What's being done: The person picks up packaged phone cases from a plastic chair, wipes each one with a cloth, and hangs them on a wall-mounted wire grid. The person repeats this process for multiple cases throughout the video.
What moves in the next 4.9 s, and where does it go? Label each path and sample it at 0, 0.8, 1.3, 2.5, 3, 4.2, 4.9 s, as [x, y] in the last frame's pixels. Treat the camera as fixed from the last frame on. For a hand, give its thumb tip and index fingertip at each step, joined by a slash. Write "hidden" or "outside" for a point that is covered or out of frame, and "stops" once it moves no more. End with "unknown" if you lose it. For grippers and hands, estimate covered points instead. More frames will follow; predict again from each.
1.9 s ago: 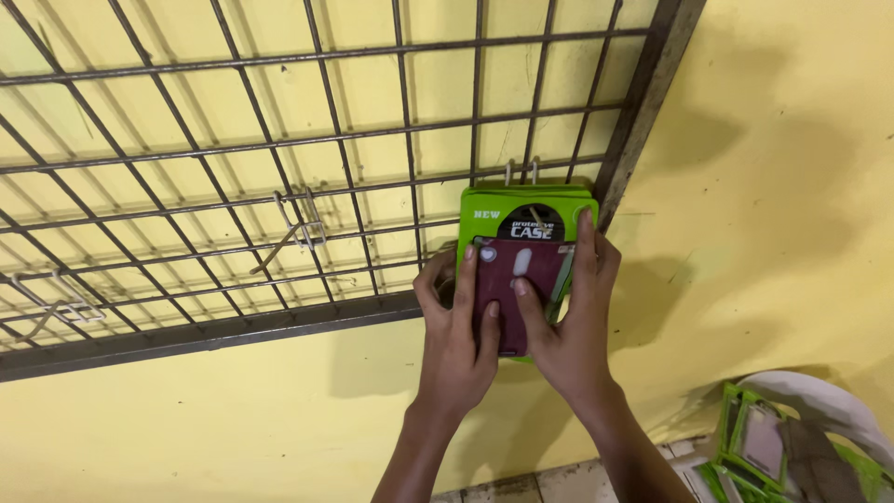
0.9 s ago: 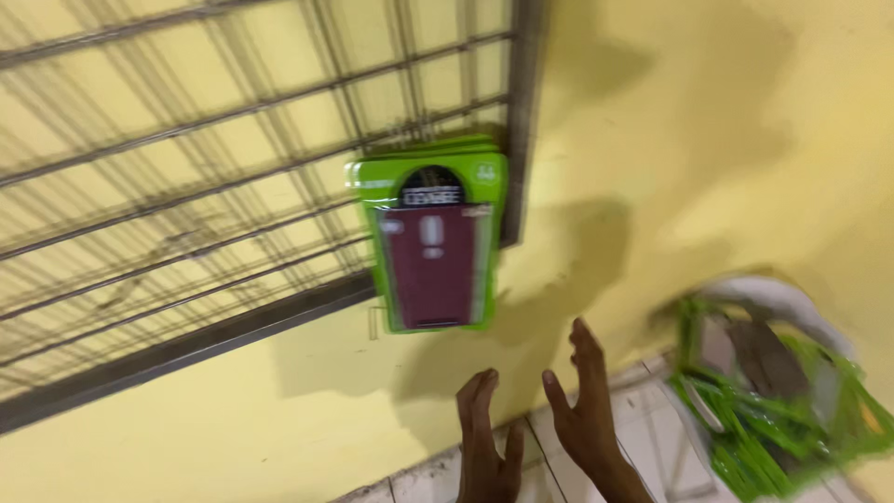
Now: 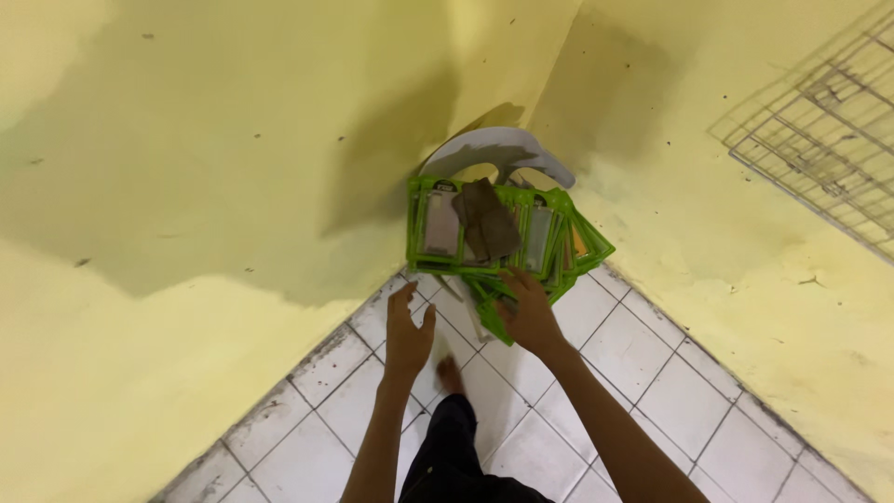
lavender phone case in green package: [440, 224] [440, 224] [462, 237] [496, 264] [510, 313] [478, 302] [487, 274]
brown wiping cloth: [485, 219] [479, 217] [546, 183] [568, 251] [546, 245] [557, 222] [551, 236]
left hand: [432, 308]/[413, 283] [457, 264]/[414, 242] [468, 254]/[436, 243] [485, 265]/[493, 249] [466, 313]/[505, 276] [466, 305]/[440, 300] [466, 281]/[432, 279]
right hand: [497, 304]/[503, 273] [500, 273]/[486, 254] [554, 185]/[548, 180] [559, 252]/[540, 244] [533, 297]/[504, 251] [566, 206]/[547, 206] [550, 244]/[534, 258]

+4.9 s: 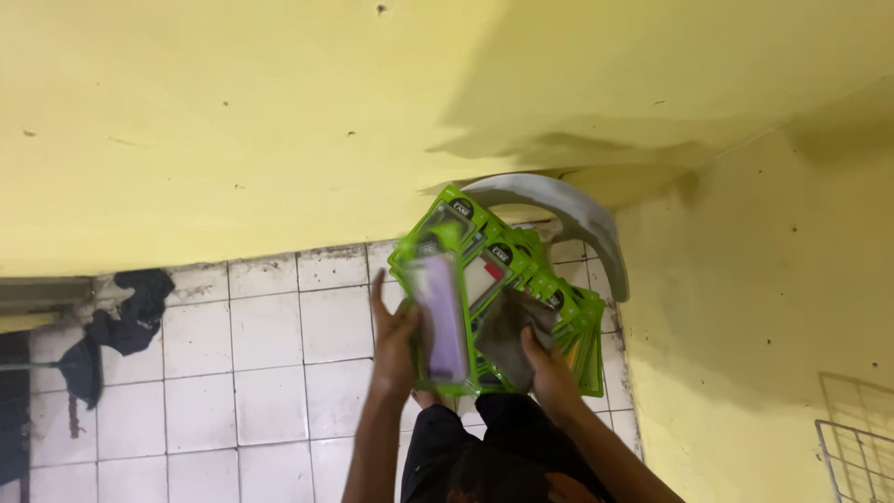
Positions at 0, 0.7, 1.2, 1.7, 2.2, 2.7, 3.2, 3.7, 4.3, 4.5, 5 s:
lavender phone case in green package: [437, 314] [438, 358] [370, 282] [397, 313] [398, 322] [391, 335] [356, 353] [184, 421] [23, 402] outside outside
brown wiping cloth: [513, 333] [427, 245] [405, 289] [466, 301] [495, 229] [451, 232] [454, 241] [415, 281] stops
left hand: [412, 308]/[393, 279] [403, 309]/[437, 280] [373, 297]/[412, 275] [400, 318]/[370, 309] [401, 324]/[372, 318] [392, 342]/[363, 334] [354, 358]/[330, 344] [208, 415]/[182, 392] [44, 425]/[2, 397] [5, 378]/outside outside
right hand: [524, 329]/[509, 324] [425, 311]/[406, 259] [411, 374]/[395, 316] [483, 297]/[481, 311] [491, 237]/[493, 235] [447, 279]/[451, 245] [437, 297]/[451, 255] [242, 383]/[254, 356] [133, 375]/[142, 366] [73, 342]/[78, 321] outside

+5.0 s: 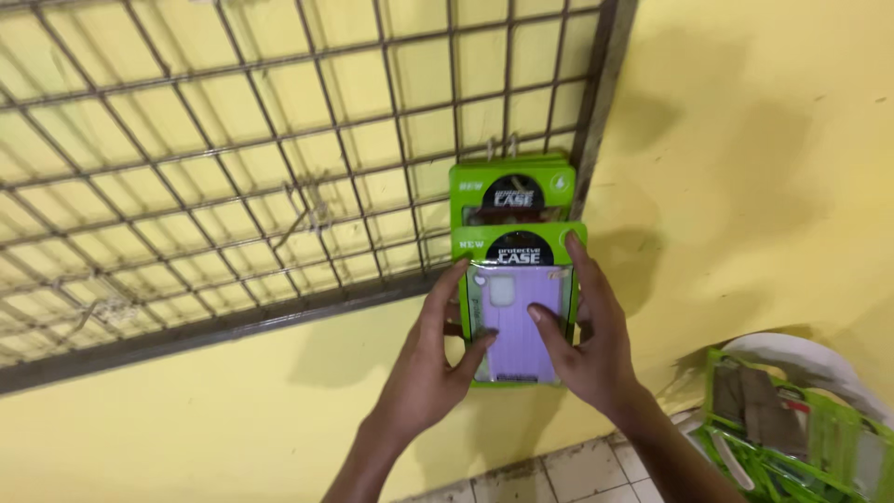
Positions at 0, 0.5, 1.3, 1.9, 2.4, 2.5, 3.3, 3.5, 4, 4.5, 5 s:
lavender phone case in green package: [518, 307] [546, 245] [540, 224] [540, 214] [550, 236] [550, 236] hidden hidden hidden hidden hidden
brown wiping cloth: [756, 407] [756, 407] [756, 407] [756, 407] [756, 407] [756, 407] [756, 407] [756, 407] [756, 407] [768, 373] [779, 372]
left hand: [493, 340]/[462, 262] [525, 269]/[515, 165] [511, 248]/[495, 152] [523, 258]/[489, 188] [564, 363]/[543, 307] [592, 414]/[580, 353] outside/[726, 499] [739, 467]/[742, 451] [715, 404]/[696, 375] [719, 404]/[695, 378] [737, 413]/[715, 390]
right hand: [535, 313]/[571, 239] [579, 245]/[621, 149] [551, 223]/[576, 138] [545, 252]/[588, 162] [611, 318]/[667, 241] [643, 356]/[698, 290] outside outside [779, 427]/[793, 391] [782, 453]/[764, 399] [805, 410]/[799, 403]

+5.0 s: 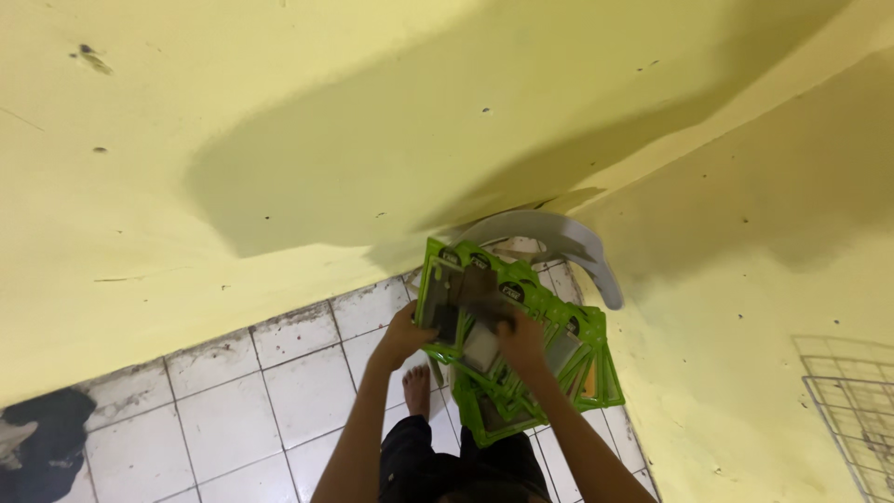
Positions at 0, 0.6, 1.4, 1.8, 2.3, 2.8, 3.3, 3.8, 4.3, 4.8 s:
black phone case in green package: [441, 293] [498, 287] [471, 279] [526, 331] [486, 388] [482, 289] [501, 309] [464, 324] [421, 361] [416, 366]
brown wiping cloth: [482, 295] [540, 319] [553, 372] [542, 364] [547, 302] [504, 384] [553, 388] [518, 349] [516, 299] [475, 311]
left hand: [435, 334]/[429, 306] [492, 336]/[523, 309] [449, 255]/[499, 255] [514, 326]/[530, 292] [475, 320]/[526, 281] [434, 244]/[525, 246] [475, 308]/[469, 266] [456, 321]/[453, 302] [405, 342]/[419, 334] [404, 345]/[415, 341]
right hand: [501, 327]/[505, 316] [490, 345]/[555, 280] [523, 421]/[529, 365] [532, 399]/[543, 354] [498, 348]/[517, 280] [463, 477]/[468, 391] [537, 372]/[532, 353] [530, 400]/[524, 353] [517, 313]/[526, 289] [471, 344]/[475, 304]

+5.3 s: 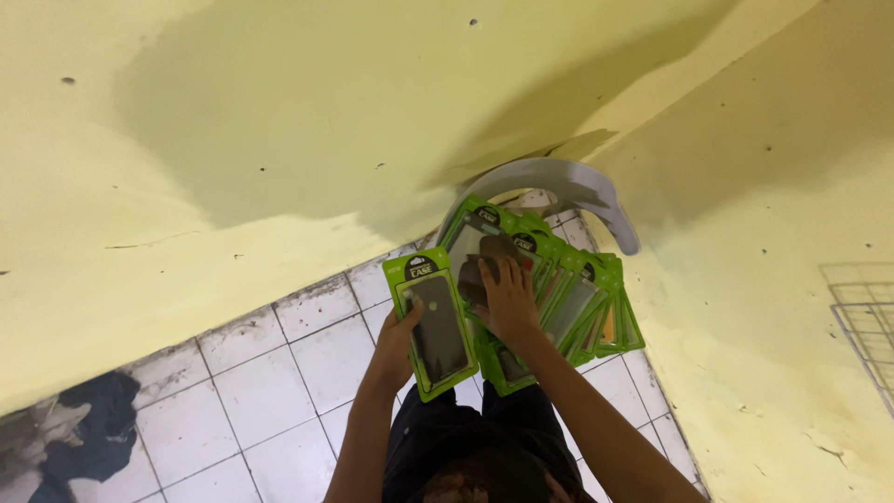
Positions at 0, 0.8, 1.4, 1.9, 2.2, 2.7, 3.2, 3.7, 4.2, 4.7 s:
black phone case in green package: [432, 323] [411, 484] outside outside hidden hidden hidden hidden hidden hidden
brown wiping cloth: [490, 268] [481, 291] stops
left hand: [418, 303]/[430, 298] [391, 434]/[409, 414] outside outside unknown
right hand: [478, 309]/[483, 261] [448, 431]/[446, 413] [249, 494]/[257, 479] outside unknown

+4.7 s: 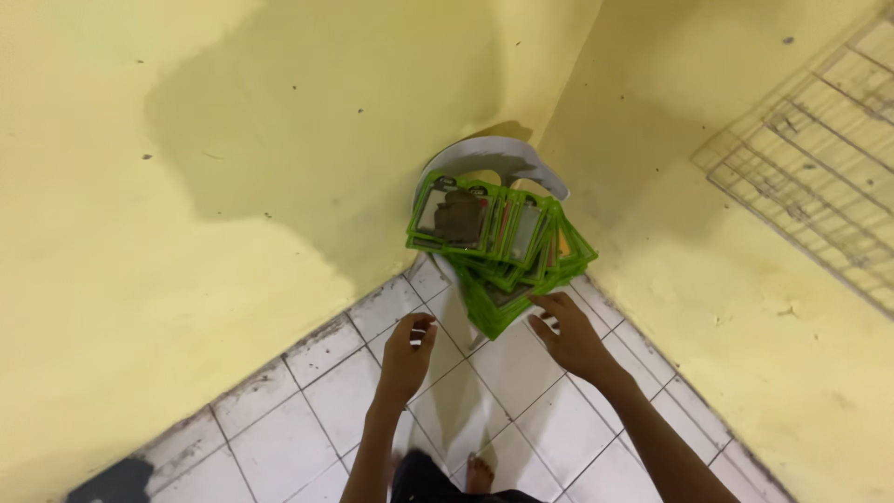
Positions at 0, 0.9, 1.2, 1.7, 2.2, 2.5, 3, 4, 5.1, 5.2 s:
translucent phone case in green package: [433, 211] [443, 193] [440, 196] [440, 197] [522, 146] [536, 140] [553, 141] [542, 134] [478, 201] [475, 206]
brown wiping cloth: [461, 217] [478, 216] [526, 194] [552, 184] [572, 100] [552, 92] [558, 75] [558, 149] [520, 169] [507, 178]
left hand: [432, 326]/[432, 317] [445, 227]/[441, 222] [451, 235]/[435, 219] [448, 232]/[413, 210] [508, 190]/[496, 173] [504, 157]/[525, 147] [525, 147]/[542, 141] [495, 149]/[523, 133] [449, 207]/[452, 204] [448, 216]/[452, 213]
right hand: [531, 316]/[529, 293] [500, 220]/[499, 217] [548, 191]/[536, 191] [567, 194]/[567, 194] [574, 116]/[583, 111] [547, 132]/[545, 76] [556, 106]/[545, 63] [573, 148]/[561, 155] [537, 189]/[515, 168] [527, 196]/[505, 174]

